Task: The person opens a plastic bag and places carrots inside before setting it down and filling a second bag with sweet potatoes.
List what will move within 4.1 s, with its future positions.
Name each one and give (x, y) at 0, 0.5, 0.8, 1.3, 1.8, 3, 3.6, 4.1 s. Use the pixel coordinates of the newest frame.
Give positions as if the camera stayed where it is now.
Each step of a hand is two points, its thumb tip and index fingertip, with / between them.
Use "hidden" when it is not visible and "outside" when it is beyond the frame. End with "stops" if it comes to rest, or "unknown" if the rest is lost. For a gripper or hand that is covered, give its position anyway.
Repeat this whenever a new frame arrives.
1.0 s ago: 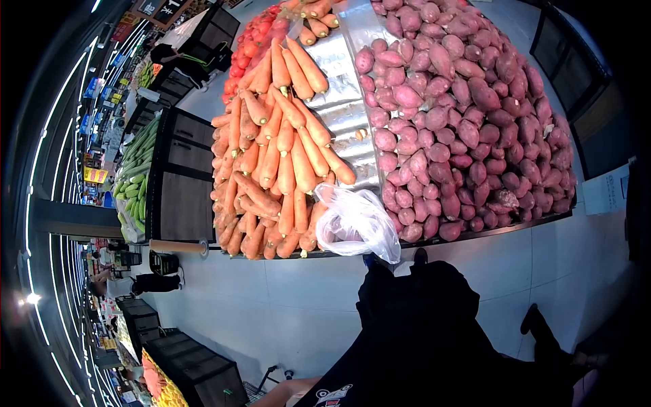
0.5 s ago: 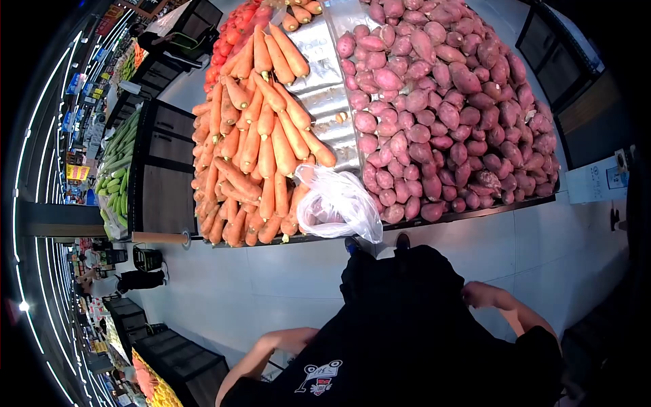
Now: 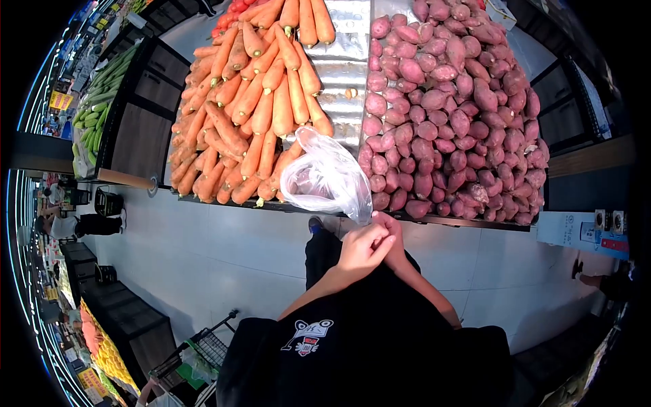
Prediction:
left hand: (388, 238)/(379, 239) (325, 185)/(313, 173) (271, 175)/(279, 174) (277, 166)/(276, 169) (286, 165)/(293, 157) (315, 165)/(315, 171) (318, 168)/(317, 154) (288, 186)/(293, 177)
right hand: (375, 217)/(376, 229) (339, 178)/(338, 176) (362, 184)/(353, 177) (334, 207)/(338, 202) (322, 179)/(329, 166) (326, 213)/(340, 182) (322, 181)/(331, 160) (344, 177)/(368, 160)

